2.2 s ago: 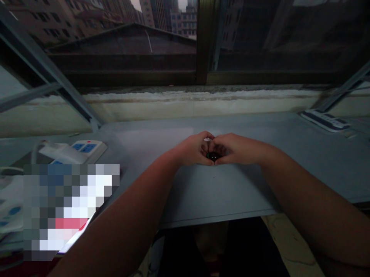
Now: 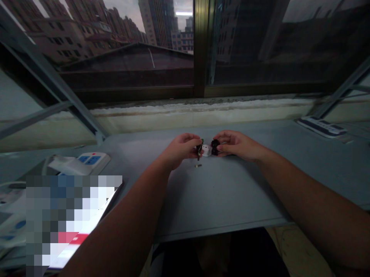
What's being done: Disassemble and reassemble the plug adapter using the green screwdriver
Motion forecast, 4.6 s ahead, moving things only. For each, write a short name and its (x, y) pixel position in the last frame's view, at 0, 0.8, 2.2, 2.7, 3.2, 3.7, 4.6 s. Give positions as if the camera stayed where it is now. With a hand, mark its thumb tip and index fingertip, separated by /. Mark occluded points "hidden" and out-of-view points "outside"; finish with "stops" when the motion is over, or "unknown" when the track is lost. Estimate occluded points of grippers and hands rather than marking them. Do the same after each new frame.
black adapter housing half (main body): (199, 149) (201, 153) hidden (184, 153) stops
black adapter housing half (cover): (215, 147) (222, 152) (220, 153) (219, 155) (216, 158) (216, 159) (216, 150)
left hand: (204, 141)/(201, 141) (206, 159)/(205, 154) (199, 144)/(198, 143) (187, 159)/(187, 153) (187, 158)/(186, 152) (190, 161)/(190, 153) (188, 160)/(189, 152)
right hand: (216, 150)/(215, 141) (219, 160)/(216, 155) (219, 161)/(214, 155) (218, 161)/(216, 155) (219, 151)/(216, 150) (220, 161)/(218, 156) (220, 152)/(221, 151)

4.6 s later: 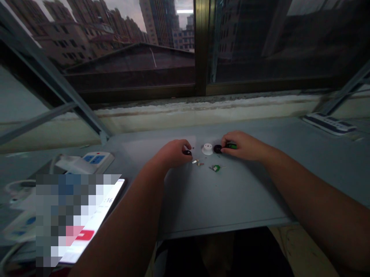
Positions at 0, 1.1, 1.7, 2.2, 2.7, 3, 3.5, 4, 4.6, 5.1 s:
black adapter housing half (main body): (187, 152) (188, 152) (188, 149) (192, 142) (200, 149) (199, 145) (197, 140) (198, 143) (205, 149) (206, 152)
black adapter housing half (cover): (219, 148) (224, 143) (220, 145) stops
small green circuit board: (216, 168) (216, 168) (216, 168) (217, 166) (218, 145) (218, 144) hidden hidden (226, 156) (226, 156)
tiny metal spring: (210, 168) (210, 168) (210, 168) (210, 168) (210, 168) (210, 168) (210, 168) (210, 167) (215, 143) (214, 146)
left hand: (190, 159)/(191, 151) (192, 160)/(192, 151) (193, 153)/(187, 150) (194, 149)/(193, 142) (202, 150)/(202, 144) (201, 145)/(203, 139) (198, 139)/(191, 139) (200, 142)/(202, 139) (205, 147)/(208, 144) (209, 150)/(211, 147)
right hand: (222, 151)/(223, 150) (227, 150)/(225, 146) (223, 150)/(221, 147) (218, 167)/(219, 167) (219, 148)/(217, 145) (219, 148)/(219, 144) (221, 157)/(220, 156) (213, 168)/(210, 173) (224, 145)/(213, 147) (220, 149)/(214, 149)

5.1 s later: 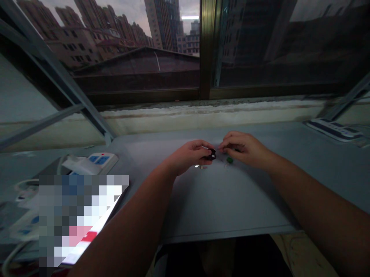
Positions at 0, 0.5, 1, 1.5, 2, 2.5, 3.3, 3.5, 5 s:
small green circuit board: (230, 160) (230, 160) (230, 160) (230, 160) (230, 159) (230, 159) (222, 151) (220, 153) (216, 147)
left hand: (213, 153)/(214, 150) (213, 153)/(213, 150) (214, 154)/(217, 151) (218, 155)/(220, 152) (216, 153)/(215, 149) (212, 150)/(211, 146) (212, 140)/(215, 145) (213, 142)/(216, 146) (217, 151)/(216, 144)
right hand: (224, 152)/(218, 152) (224, 152)/(220, 154) (222, 150)/(220, 150) (220, 154)/(217, 155) (222, 153)/(216, 154) (232, 164)/(226, 162) (221, 149)/(218, 149) (219, 152)/(218, 150) (217, 151)/(217, 148)

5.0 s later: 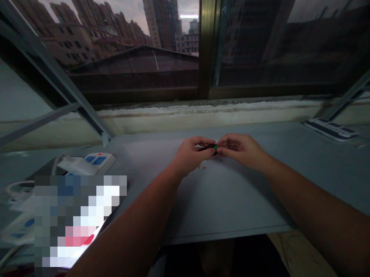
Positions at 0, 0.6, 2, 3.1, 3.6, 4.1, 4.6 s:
black adapter housing half (main body): (208, 148) (209, 148) (200, 141) (206, 142) stops
shiny metal contact prong: hidden hidden (206, 164) (218, 141) (216, 143) stops
left hand: (217, 151)/(215, 144) (219, 153)/(218, 145) (198, 138)/(200, 134) (207, 145)/(203, 140) (207, 144)/(202, 140) (210, 145)/(204, 141) (213, 148)/(205, 143)
right hand: (216, 152)/(216, 148) (218, 150)/(219, 154) (210, 168)/(210, 168) (218, 144)/(213, 139) (217, 147)/(213, 143) (216, 149)/(215, 144) (215, 149)/(218, 148)

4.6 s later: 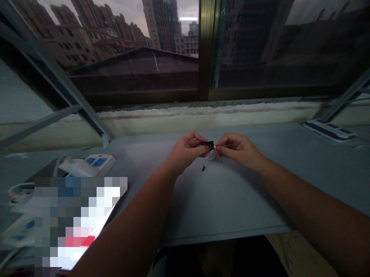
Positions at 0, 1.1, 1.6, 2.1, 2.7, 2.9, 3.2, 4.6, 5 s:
black adapter housing half (main body): (207, 145) (209, 146) (206, 145) (202, 143) (198, 142) (198, 142) (199, 143) (201, 148) (203, 149)
small green circuit board: hidden hidden (198, 145) (193, 144) (189, 143) (190, 143) (191, 144) (195, 148) (198, 150)
brass metal contact prong: (204, 167) (204, 167) (204, 167) (204, 167) (207, 163) (220, 146) (213, 148) stops
left hand: (213, 149)/(206, 144) (215, 149)/(206, 143) (214, 152)/(201, 144) (211, 150)/(198, 142) (206, 149)/(195, 141) (207, 148)/(196, 140) (209, 149)/(206, 138) (213, 153)/(211, 147) (216, 156)/(215, 150)
right hand: (215, 150)/(218, 149) (214, 149)/(217, 152) (213, 152)/(214, 152) (215, 152)/(215, 151) (210, 164)/(210, 166) (220, 150)/(215, 147) (219, 150)/(212, 151) (218, 151)/(215, 148) (216, 148)/(217, 146)

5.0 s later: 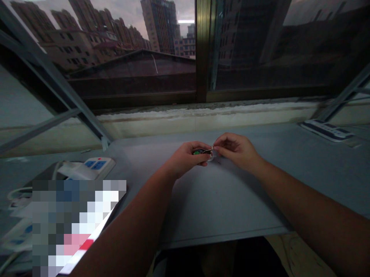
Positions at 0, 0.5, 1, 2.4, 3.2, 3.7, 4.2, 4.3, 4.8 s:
small green circuit board: (197, 152) (197, 152) (196, 151) (200, 153) (196, 149) (192, 145) (194, 147) (194, 147) (196, 149)
brass metal contact prong: (212, 148) (211, 150) (209, 149) (212, 151) (211, 147) (207, 146) (207, 152) (205, 154) (211, 153)
left hand: (214, 158)/(213, 152) (214, 156)/(213, 151) (214, 155)/(213, 148) (218, 162)/(214, 149) (213, 156)/(210, 146) (209, 148)/(205, 144) (207, 152)/(204, 148) (205, 156)/(202, 152) (214, 155)/(209, 151)
right hand: (213, 150)/(214, 148) (212, 151)/(214, 149) (212, 155)/(213, 150) (212, 151)/(217, 148) (215, 147)/(214, 146) (217, 146)/(216, 145) (219, 154)/(214, 150) (216, 159)/(211, 152) (217, 158)/(218, 161)

